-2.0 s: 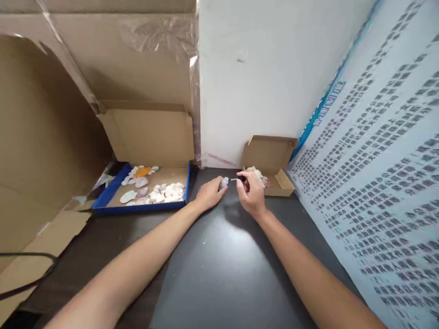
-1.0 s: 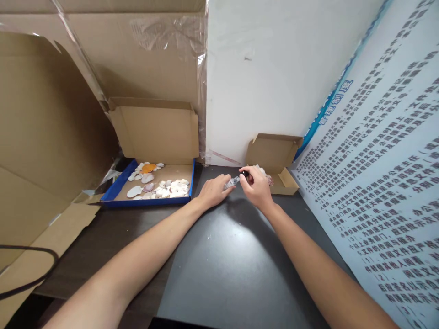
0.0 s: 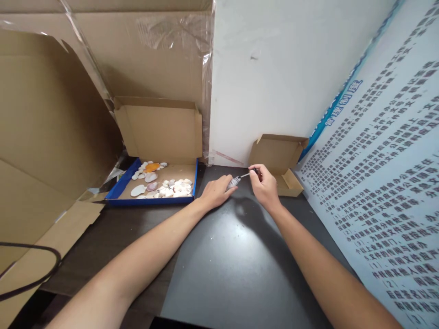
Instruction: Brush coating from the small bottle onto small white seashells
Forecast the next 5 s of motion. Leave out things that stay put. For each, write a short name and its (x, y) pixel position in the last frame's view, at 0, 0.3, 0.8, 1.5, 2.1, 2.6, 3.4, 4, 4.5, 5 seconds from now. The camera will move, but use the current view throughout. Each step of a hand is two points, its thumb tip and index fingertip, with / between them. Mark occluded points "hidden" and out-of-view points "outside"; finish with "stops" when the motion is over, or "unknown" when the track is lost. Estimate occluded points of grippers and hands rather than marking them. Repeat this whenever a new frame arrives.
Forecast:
small translucent bottle: (234, 182) (232, 182) (232, 184) (228, 181) stops
black cap with applicator brush: (250, 173) (250, 173) (246, 175) (251, 171) (248, 189) (241, 198) stops
small white seashell: hidden hidden hidden hidden hidden (219, 199) (222, 198) (226, 195) stops
left hand: (236, 188)/(231, 186) (235, 187)/(230, 186) (235, 190)/(230, 189) (231, 186)/(226, 186) (229, 183)/(224, 177) (221, 201)/(222, 198) (227, 197)/(221, 202) (229, 199)/(226, 201) stops
right hand: (251, 171)/(249, 170) (252, 171)/(250, 170) (246, 173)/(244, 173) (252, 169)/(250, 170) (252, 191)/(251, 190) (245, 201)/(239, 195) (245, 201)/(239, 198) (247, 200)/(239, 200) (245, 201)/(239, 197) (244, 204)/(237, 199)

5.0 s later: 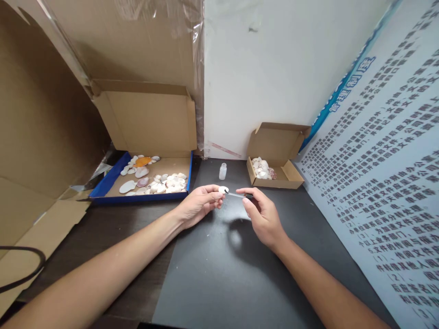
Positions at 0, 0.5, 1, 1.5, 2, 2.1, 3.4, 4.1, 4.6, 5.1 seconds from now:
small translucent bottle: (223, 171) (223, 171) (222, 170) (229, 181) (238, 190) (239, 190) (242, 193) (244, 194) (244, 192) (239, 188)
black cap with applicator brush: (241, 196) (242, 195) (248, 188) (260, 182) (257, 185) (259, 185) (256, 190) (259, 187) (257, 189) (261, 184)
small white seashell: (223, 190) (223, 191) (213, 168) (224, 182) (230, 190) (231, 191) (234, 196) (234, 195) (235, 196) (231, 190)
left hand: (226, 195)/(224, 196) (225, 195)/(222, 197) (221, 175)/(214, 170) (228, 186)/(227, 183) (234, 196)/(233, 193) (234, 196)/(233, 193) (235, 199)/(237, 197) (238, 200)/(237, 199) (238, 200)/(236, 199) (235, 195)/(233, 192)
right hand: (243, 199)/(235, 194) (244, 197)/(243, 191) (251, 190)/(254, 188) (264, 182)/(263, 180) (260, 186)/(261, 183) (262, 184)/(262, 183) (251, 190)/(250, 187) (261, 182)/(258, 184) (253, 189)/(254, 189) (266, 177)/(264, 183)

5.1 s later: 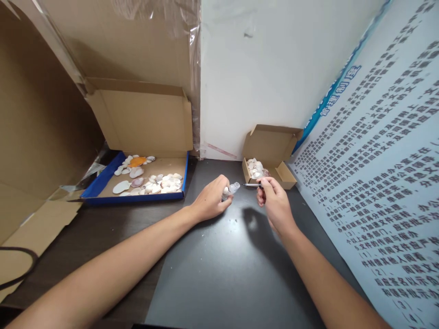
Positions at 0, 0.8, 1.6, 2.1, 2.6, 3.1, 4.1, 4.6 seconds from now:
small translucent bottle: (234, 188) (227, 168) (225, 171) stops
black cap with applicator brush: (255, 185) (253, 182) (243, 190) (237, 195) (237, 195) (235, 197) (233, 200) (234, 200)
small white seashell: (226, 190) (224, 170) (214, 196) (217, 200) stops
left hand: (230, 196)/(228, 192) (226, 175)/(224, 172) (219, 196)/(214, 199) (222, 201)/(216, 205) (218, 201)/(215, 204) (217, 201)/(214, 203) (220, 202)/(216, 204) (222, 204)/(216, 206)

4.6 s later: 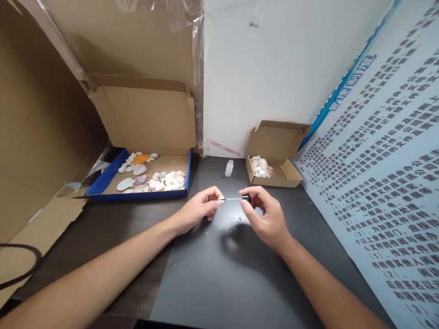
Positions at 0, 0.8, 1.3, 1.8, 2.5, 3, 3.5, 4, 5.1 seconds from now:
left hand: (226, 202)/(219, 204) (227, 202)/(220, 204) (226, 201)/(221, 203) (224, 201)/(220, 202) (225, 201)/(219, 201) (224, 200)/(220, 202) (222, 199)/(219, 201) (219, 196)/(215, 201) (222, 198)/(219, 198)

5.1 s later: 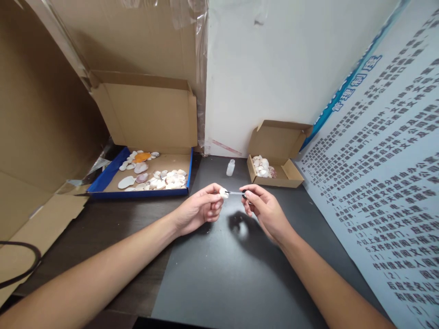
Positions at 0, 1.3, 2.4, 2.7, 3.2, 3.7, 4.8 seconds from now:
black cap with applicator brush: (239, 194) (242, 194) (239, 200) (239, 200) (232, 204) (238, 202) (237, 200)
right hand: (244, 192)/(240, 192) (243, 197)/(244, 195) (238, 205)/(242, 201) (237, 206)/(245, 203) (230, 213)/(235, 213) (236, 209)/(245, 207) (238, 207)/(242, 203)

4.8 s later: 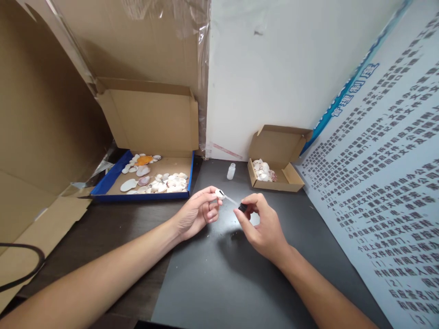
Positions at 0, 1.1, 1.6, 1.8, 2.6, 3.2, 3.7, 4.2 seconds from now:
black cap with applicator brush: (237, 204) (240, 205) (241, 205) (243, 203) stops
small white seashell: (219, 194) (220, 198) (222, 202) (223, 201) (223, 200) stops
left hand: (220, 196)/(216, 197) (219, 202)/(216, 202) (223, 206)/(219, 205) (222, 206)/(219, 205) (222, 204)/(220, 204) (224, 201)/(221, 203) stops
right hand: (238, 211)/(242, 207) (241, 210)/(245, 206) (241, 209)/(246, 205) (243, 206)/(249, 204) (245, 206)/(252, 204) (247, 202)/(254, 202) (245, 200)/(251, 202) (245, 203)/(250, 203)

